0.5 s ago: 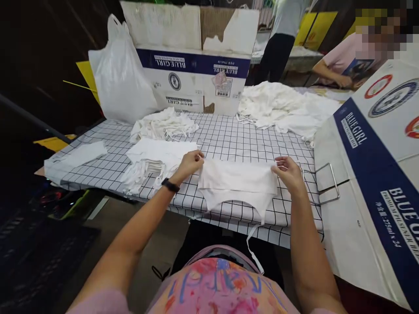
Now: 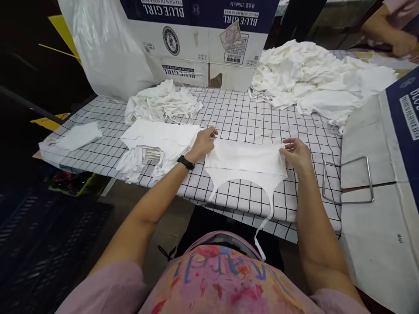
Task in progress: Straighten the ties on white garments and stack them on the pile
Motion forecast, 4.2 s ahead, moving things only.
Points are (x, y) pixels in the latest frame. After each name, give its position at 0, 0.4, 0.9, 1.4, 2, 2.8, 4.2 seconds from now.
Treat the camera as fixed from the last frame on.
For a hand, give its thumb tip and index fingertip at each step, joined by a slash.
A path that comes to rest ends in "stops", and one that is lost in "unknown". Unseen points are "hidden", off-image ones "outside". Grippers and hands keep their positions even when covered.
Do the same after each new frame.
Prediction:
left hand: (211, 140)/(218, 136) (228, 156)/(231, 151) (257, 175)/(262, 167) (272, 198)/(282, 193) (276, 215)/(281, 192) (276, 217)/(280, 191) (258, 166)/(256, 170)
right hand: (281, 150)/(282, 144) (277, 156)/(286, 144) (287, 164)/(289, 157) (285, 215)/(280, 219) (269, 241)/(258, 241) (290, 223)/(284, 213) (265, 170)/(263, 172)

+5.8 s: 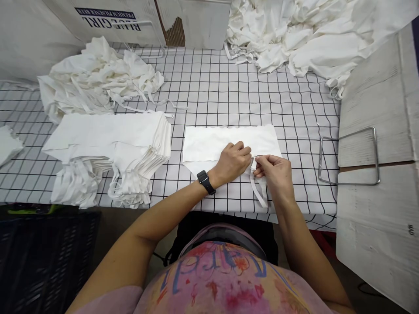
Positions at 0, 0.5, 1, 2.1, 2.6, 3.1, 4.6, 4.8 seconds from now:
white strappy camisole: (230, 144) (231, 144) (231, 144) (232, 145) (232, 150) (234, 157) (229, 175) (224, 186)
left hand: (250, 155)/(243, 164) (248, 154)/(243, 164) (249, 155)/(244, 164) (248, 155)/(244, 162) (254, 172)/(257, 160) (198, 194)/(202, 188) (180, 254)/(185, 252) (171, 260)/(175, 252)
right hand: (254, 158)/(255, 165) (254, 159)/(254, 166) (249, 159)/(259, 169) (254, 182)/(266, 194) (278, 218)/(274, 205) (218, 232)/(214, 218) (202, 226)/(201, 218) (197, 240)/(197, 238)

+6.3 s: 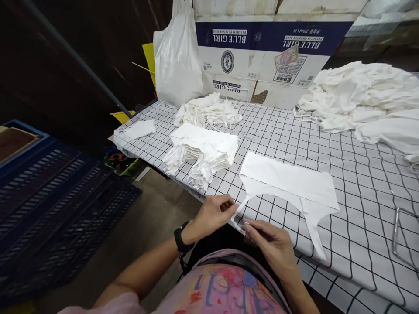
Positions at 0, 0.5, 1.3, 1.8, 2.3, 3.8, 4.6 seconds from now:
white strappy camisole: (288, 184) (289, 182) (287, 179) (287, 178) (284, 176) stops
left hand: (237, 204)/(235, 211) (257, 185)/(262, 181) (260, 176)/(259, 180) (263, 177)/(262, 180) (263, 176)/(260, 181) stops
right hand: (245, 227)/(241, 223) (264, 196)/(261, 198) (267, 181)/(265, 187) (268, 180)/(266, 185) (268, 178)/(268, 183) (266, 178)/(268, 185) (269, 178)/(269, 187)

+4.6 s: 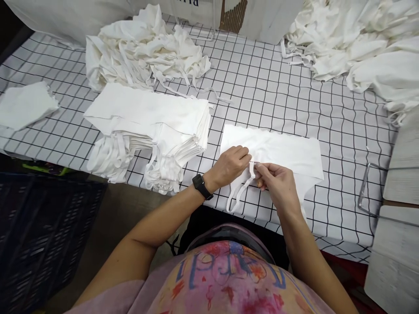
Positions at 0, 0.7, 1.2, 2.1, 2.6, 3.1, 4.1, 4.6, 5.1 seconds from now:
white strappy camisole: (272, 155) (271, 156) (266, 156) (265, 152) (272, 158) (275, 160) (271, 161) (272, 161) (289, 169)
left hand: (244, 157)/(244, 164) (228, 163)/(239, 162) (229, 169)/(248, 163) (226, 172)/(243, 164) (230, 179)/(242, 175) (244, 213)/(233, 210) (237, 140)/(236, 126) (236, 137)/(238, 133) (247, 139)/(239, 141)
right hand: (256, 162)/(255, 172) (261, 176)/(244, 164) (299, 182)/(284, 165) (325, 175)/(319, 167) (332, 182)/(332, 185) (308, 225)/(307, 227) (322, 154)/(327, 158) (327, 155)/(330, 152) unknown

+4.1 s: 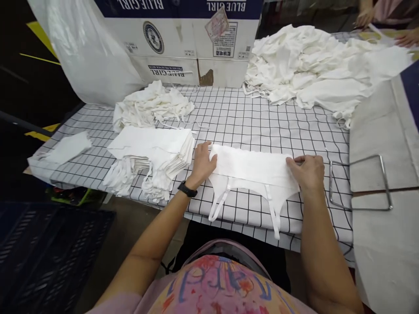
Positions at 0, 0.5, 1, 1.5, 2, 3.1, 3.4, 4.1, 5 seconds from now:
white strappy camisole: (251, 170) (251, 170) (256, 180) (250, 217) hidden (136, 142) (141, 144) (141, 143) (140, 147)
left hand: (214, 155)/(212, 145) (215, 153)/(214, 150) (213, 152)/(208, 154) (169, 172)/(161, 166) outside (122, 132)/(122, 131) (123, 131)/(124, 132) (125, 137)/(123, 131) (158, 111)/(162, 104)

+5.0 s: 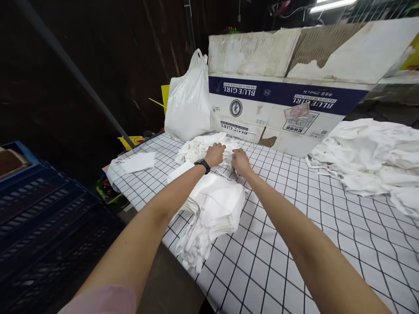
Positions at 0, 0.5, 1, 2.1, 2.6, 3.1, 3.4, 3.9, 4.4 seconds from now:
white strappy camisole: (227, 155) (225, 152) (257, 156) outside outside outside outside outside outside
left hand: (220, 157)/(225, 152) (223, 145)/(223, 146) (301, 126)/(281, 129) outside unknown
right hand: (234, 156)/(230, 152) (228, 148)/(227, 149) (301, 110)/(292, 113) outside unknown

